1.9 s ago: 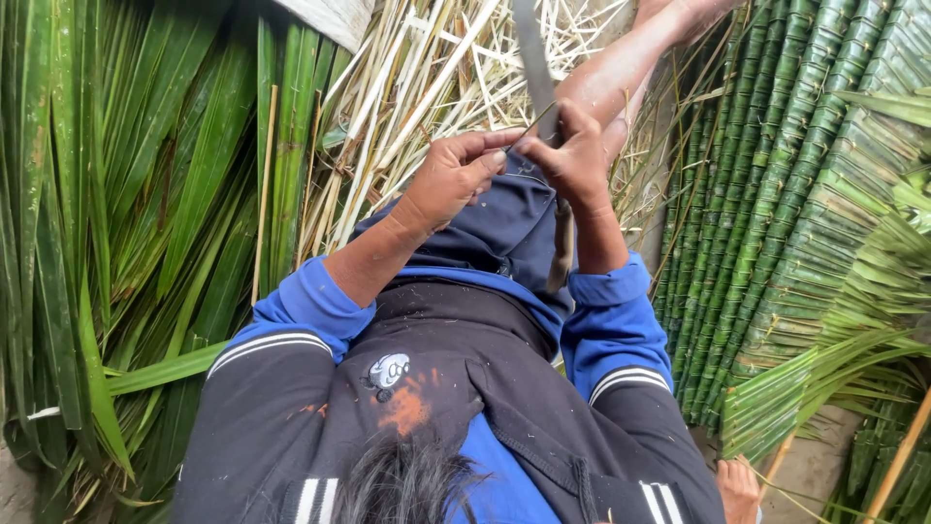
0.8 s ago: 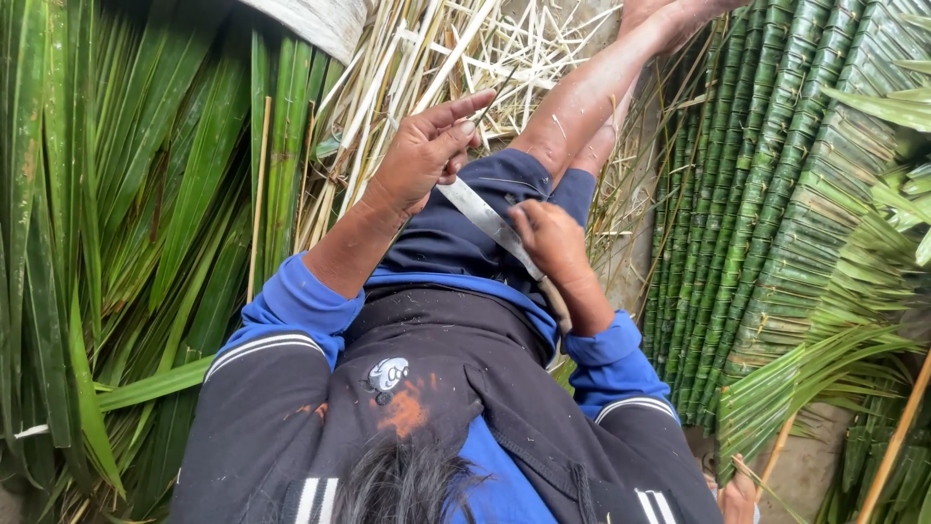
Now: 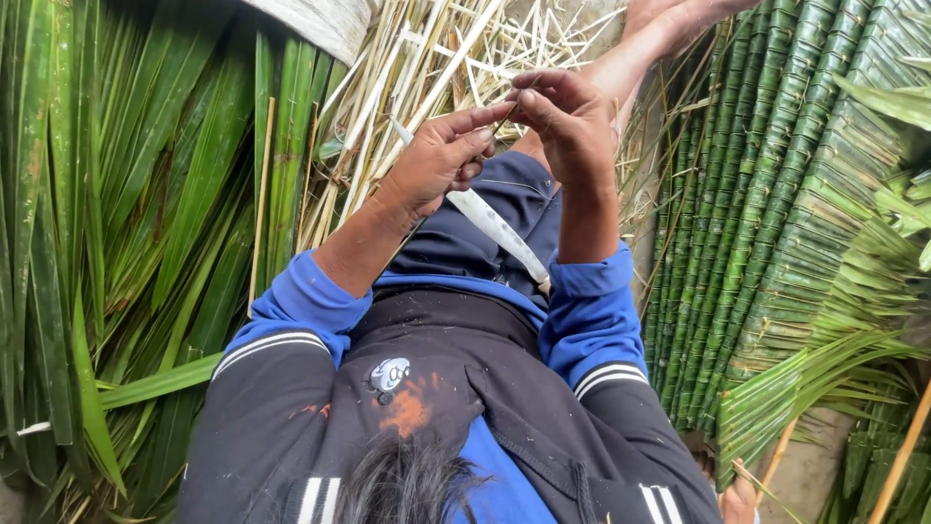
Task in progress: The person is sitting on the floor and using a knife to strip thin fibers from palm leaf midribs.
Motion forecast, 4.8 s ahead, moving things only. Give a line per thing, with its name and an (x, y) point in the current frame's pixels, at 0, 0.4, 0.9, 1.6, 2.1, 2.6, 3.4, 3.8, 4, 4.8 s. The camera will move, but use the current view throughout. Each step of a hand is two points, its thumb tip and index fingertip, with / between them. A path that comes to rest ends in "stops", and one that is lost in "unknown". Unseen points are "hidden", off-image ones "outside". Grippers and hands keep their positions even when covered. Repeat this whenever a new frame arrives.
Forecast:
thin green palm midrib strip: (468, 151) (466, 151) (459, 157) (470, 144) (467, 145) (476, 138) (490, 124) (480, 121) (476, 115) (502, 109)
left hand: (490, 135)/(507, 107) (486, 133)/(505, 101) (487, 128)/(504, 103) (506, 50)/(493, 95) (476, 38)/(470, 91) (492, 41)/(484, 91) (513, 27)/(511, 74) (498, 19)/(498, 55) (494, 12)/(496, 42) (525, 20)/(520, 59)
right hand: (527, 99)/(526, 77) (531, 104)/(531, 89) (530, 117)/(535, 103) (520, 115)/(525, 100) (530, 122)/(532, 110) (488, 139)/(487, 123) (503, 121)/(504, 108) (483, 141)/(485, 131) (475, 151)/(475, 144) (509, 113)/(515, 102)

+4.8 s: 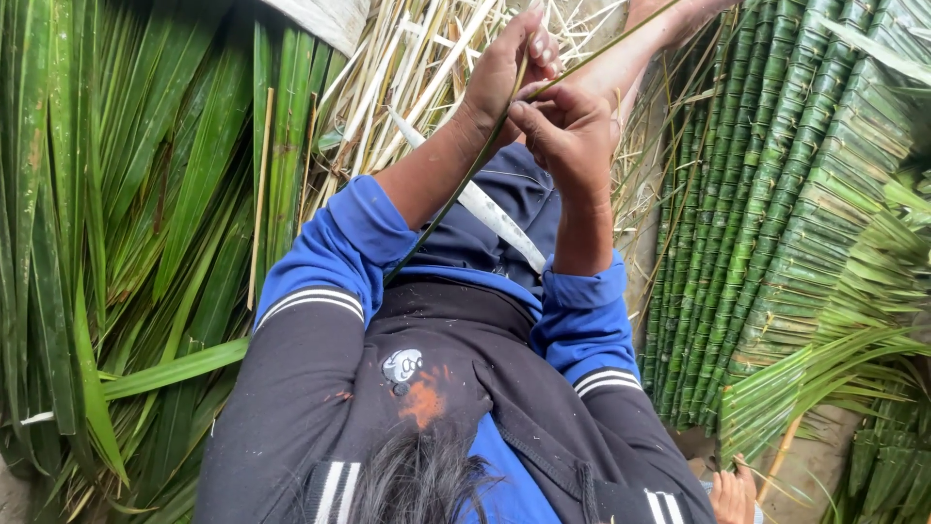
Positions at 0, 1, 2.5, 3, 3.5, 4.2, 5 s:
left hand: (533, 14)/(528, 55) (546, 22)/(542, 63) (547, 18)/(547, 55) (514, 5)/(519, 30) (562, 19)/(558, 59) (518, 4)/(524, 34) (558, 22)/(556, 64)
right hand: (516, 109)/(522, 97) (528, 102)/(532, 91) (539, 91)/(542, 83) (498, 137)/(501, 126) (545, 87)/(550, 79) (507, 126)/(512, 112) (549, 85)/(553, 78)

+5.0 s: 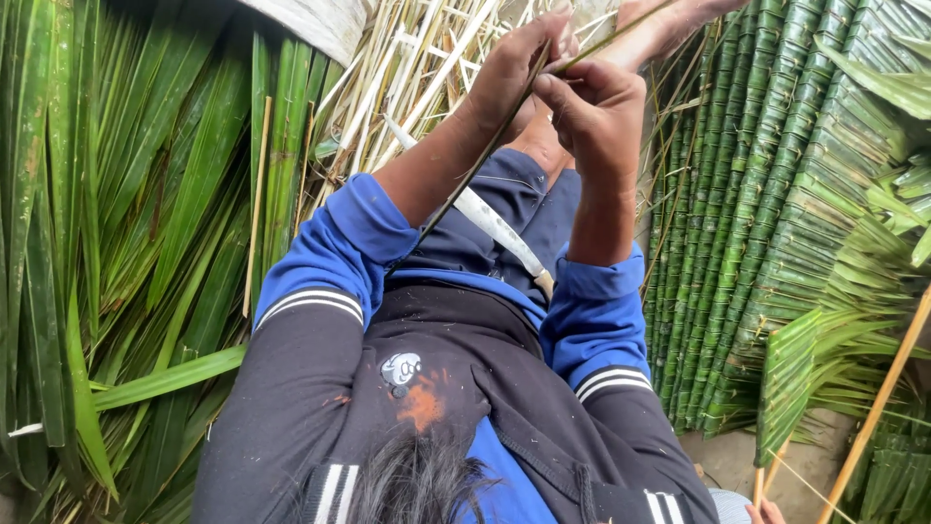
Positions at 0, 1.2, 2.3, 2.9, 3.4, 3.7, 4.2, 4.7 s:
thin green palm midrib strip: (522, 96) (494, 97) (494, 98) (518, 95) (507, 97) (501, 97) (530, 87) (510, 91)
left hand: (554, 22)/(552, 64) outside/(524, 11) outside/(506, 19) (538, 16)/(542, 52) outside/(517, 17) outside/(516, 11) (550, 10)/(550, 38) outside/(522, 19)
right hand: (545, 85)/(550, 77) (488, 136)/(491, 124) (492, 135)/(495, 119) (536, 83)/(539, 74) (510, 116)/(517, 100) (503, 124)/(508, 117) (550, 71)/(558, 60) (511, 116)/(516, 102)

